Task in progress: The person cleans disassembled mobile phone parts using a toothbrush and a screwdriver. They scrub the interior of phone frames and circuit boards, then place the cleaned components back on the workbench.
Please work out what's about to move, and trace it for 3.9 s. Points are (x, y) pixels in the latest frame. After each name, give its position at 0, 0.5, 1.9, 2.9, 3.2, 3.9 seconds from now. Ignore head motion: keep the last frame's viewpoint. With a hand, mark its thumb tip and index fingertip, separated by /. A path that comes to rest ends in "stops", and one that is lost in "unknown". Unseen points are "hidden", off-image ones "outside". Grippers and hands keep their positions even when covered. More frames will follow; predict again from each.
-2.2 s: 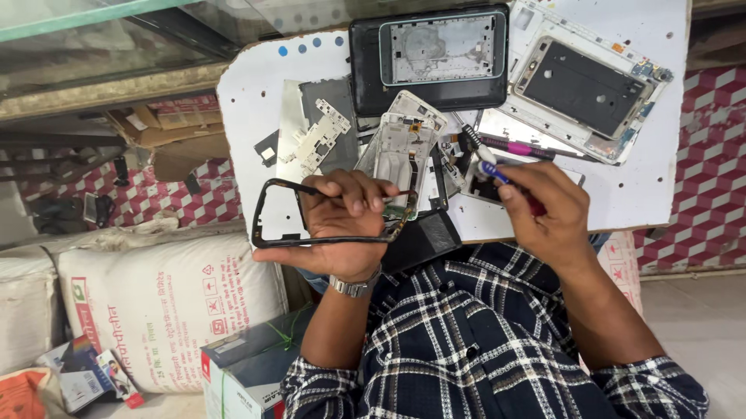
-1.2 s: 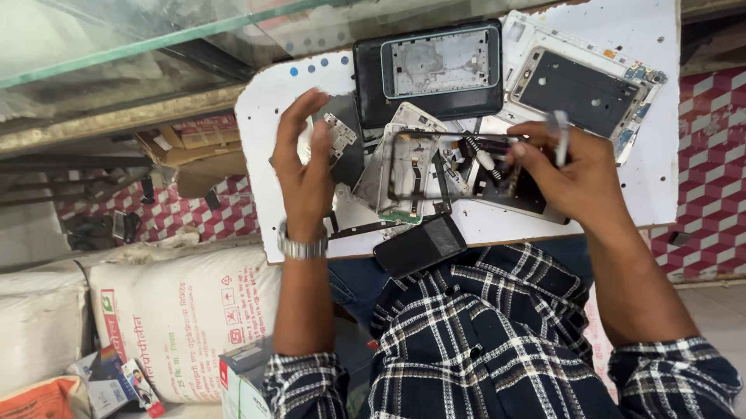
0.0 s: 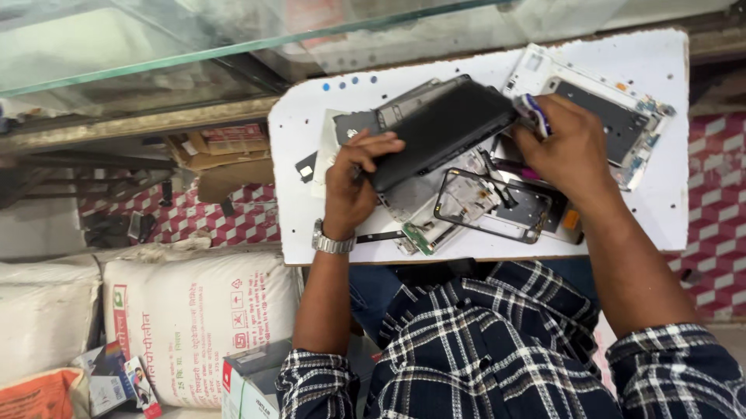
toothbrush with pink bear handle: (535, 114) (537, 160) (432, 170) (487, 141) (505, 130) (505, 130)
black tablet back cover: (441, 133) (362, 141) (438, 177) (306, 151) (293, 156) (434, 111)
blue-grey phone chassis: (455, 115) (441, 133) stops
pink and black screwdriver: (527, 172) (527, 172) (527, 172) (527, 172) (507, 169) (591, 178)
left hand: (372, 166)/(368, 164) (347, 154)/(325, 160) (379, 193)/(397, 166) (273, 184)/(274, 161) (286, 197)/(272, 171) (375, 110)/(376, 79)
right hand: (519, 126)/(522, 107) (519, 164)/(525, 144) (445, 174)/(441, 176) (517, 154)/(511, 142) (510, 184)/(513, 171) (579, 165)/(564, 158)

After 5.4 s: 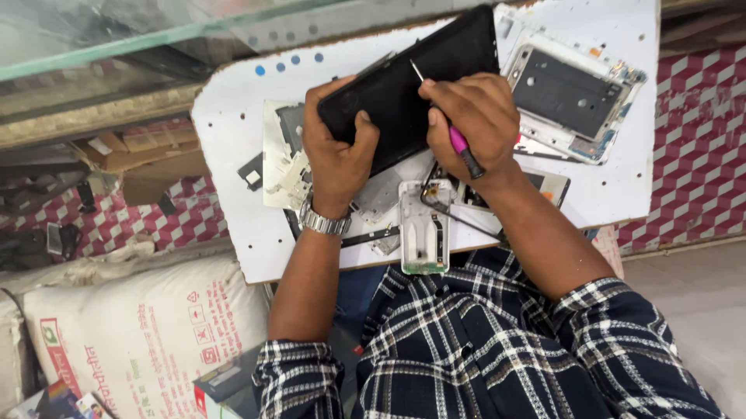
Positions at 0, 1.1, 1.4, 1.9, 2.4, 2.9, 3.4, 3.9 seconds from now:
thin black phone bezel frame: (466, 206) (466, 206) (466, 206) (496, 216) (482, 147) (469, 138) stops
black tablet back cover: (408, 93) (404, 108) (401, 109) (380, 105) (346, 136) (346, 116) (386, 129) (494, 116)
pink and black screwdriver: (455, 136) (461, 242) (434, 250) (502, 189) (614, 116) (622, 137) (659, 124) (477, 158)
white phone frame with green circuit board: (424, 227) (424, 227) (423, 261) (435, 218) (440, 130) (438, 126) hidden hidden
black phone midframe with gold rim: (565, 92) (565, 92) (565, 92) (565, 92) (565, 92) (572, 111) (599, 106) (417, 137)
left hand: (365, 112)/(352, 81) (352, 98)/(322, 75) (350, 100)/(319, 74) (319, 102)/(284, 78) (305, 110)/(266, 98) (305, 107)/(271, 90) (334, 118)/(318, 84) (408, 134)/(406, 87)
right hand: (442, 102)/(437, 78) (417, 250)/(413, 215) (419, 238)/(406, 234) (457, 192)/(463, 183) (580, 92)/(586, 97) (579, 138)/(618, 101) (581, 139)/(632, 91) (433, 167)/(447, 121)

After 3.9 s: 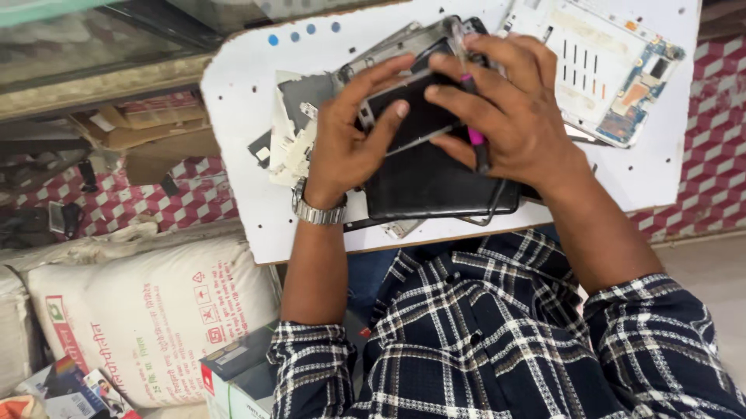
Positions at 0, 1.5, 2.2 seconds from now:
pink and black screwdriver: (476, 130) (455, 144) (456, 147)
black phone midframe with gold rim: (414, 111) (407, 93) (410, 88)
left hand: (404, 108)/(400, 57) (391, 101)/(376, 56) (393, 101)/(384, 69)
right hand: (431, 142)/(443, 92) (431, 130)/(427, 93) (428, 125)/(424, 92)

